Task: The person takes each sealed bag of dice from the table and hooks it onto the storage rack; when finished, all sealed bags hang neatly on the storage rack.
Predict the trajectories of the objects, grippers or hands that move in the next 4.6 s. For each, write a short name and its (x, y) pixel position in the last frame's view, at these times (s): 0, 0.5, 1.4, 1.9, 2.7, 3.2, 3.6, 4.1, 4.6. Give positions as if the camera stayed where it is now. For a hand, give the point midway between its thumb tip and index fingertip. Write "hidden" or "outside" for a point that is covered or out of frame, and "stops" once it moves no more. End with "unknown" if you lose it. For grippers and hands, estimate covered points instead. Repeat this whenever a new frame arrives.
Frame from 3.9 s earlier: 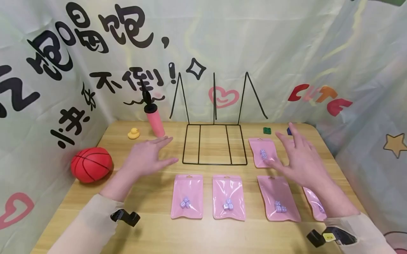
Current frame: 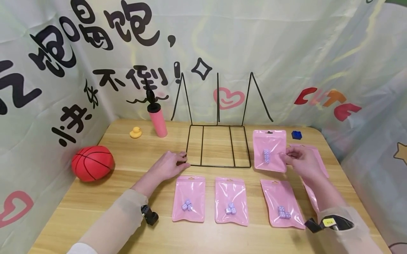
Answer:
pink sealed bag of dice: (270, 150) (273, 150) (271, 153) (271, 144) (264, 129) (261, 117) (259, 110) stops
right hand: (285, 155) (289, 155) (288, 159) (289, 151) (280, 136) (277, 124) (275, 117) (280, 115) (303, 129)

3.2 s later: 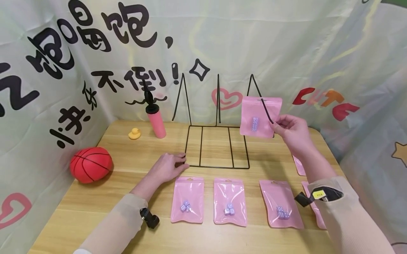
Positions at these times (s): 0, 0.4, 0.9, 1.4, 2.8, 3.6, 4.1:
pink sealed bag of dice: (259, 117) (257, 110) (256, 109) (261, 105) stops
pink sealed bag of dice: (300, 166) (300, 166) (300, 166) (300, 166) (300, 166) (308, 158) (310, 158)
right hand: (275, 124) (273, 117) (278, 116) (301, 129) (328, 159) stops

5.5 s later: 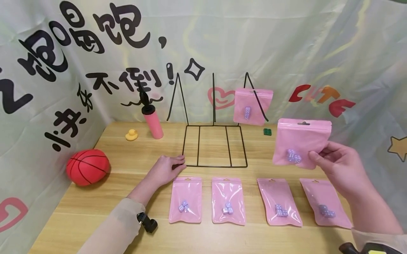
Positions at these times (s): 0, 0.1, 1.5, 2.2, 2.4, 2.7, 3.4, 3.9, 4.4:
pink sealed bag of dice: (301, 143) (297, 145) (262, 136) (257, 123) (257, 121) (256, 120) (254, 116) stops
right hand: (312, 153) (308, 153) (274, 144) (268, 130) (268, 128) (269, 127) (293, 149) (315, 170) (332, 185)

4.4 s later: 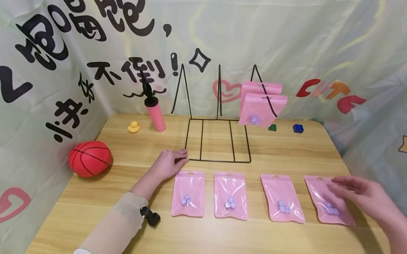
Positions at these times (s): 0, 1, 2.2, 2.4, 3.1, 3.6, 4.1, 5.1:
pink sealed bag of dice: (329, 200) hidden (312, 155) (299, 148) (249, 138) (224, 137) (221, 132) (220, 105)

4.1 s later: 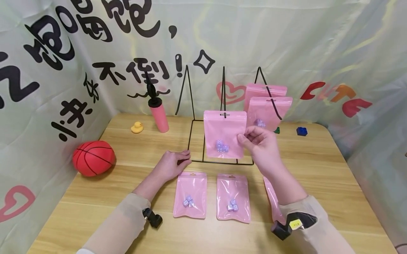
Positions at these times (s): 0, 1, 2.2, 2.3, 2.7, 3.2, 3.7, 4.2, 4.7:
pink sealed bag of dice: (225, 134) (222, 107) (228, 102) stops
pink sealed bag of dice: (273, 201) (273, 201) (273, 201) (273, 201) (273, 201) (273, 201) (289, 202) (289, 197) (292, 191)
right hand: (242, 137) (237, 109) (260, 156) (265, 160) (285, 172) (301, 187) (302, 198) (303, 194) (305, 189)

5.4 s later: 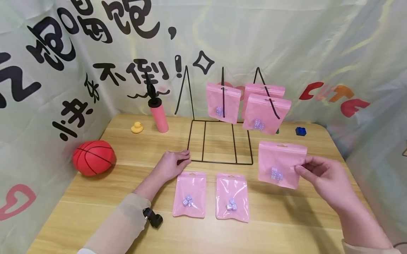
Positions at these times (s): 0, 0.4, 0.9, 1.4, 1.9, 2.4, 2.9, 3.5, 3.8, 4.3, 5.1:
pink sealed bag of dice: (281, 164) (261, 154) (241, 145) (227, 138) (223, 133) (222, 122) (222, 117) stops
right hand: (299, 169) (279, 158) (259, 148) (246, 142) (241, 135) (239, 125) (239, 120) (240, 121) (242, 126) (246, 144) (252, 155)

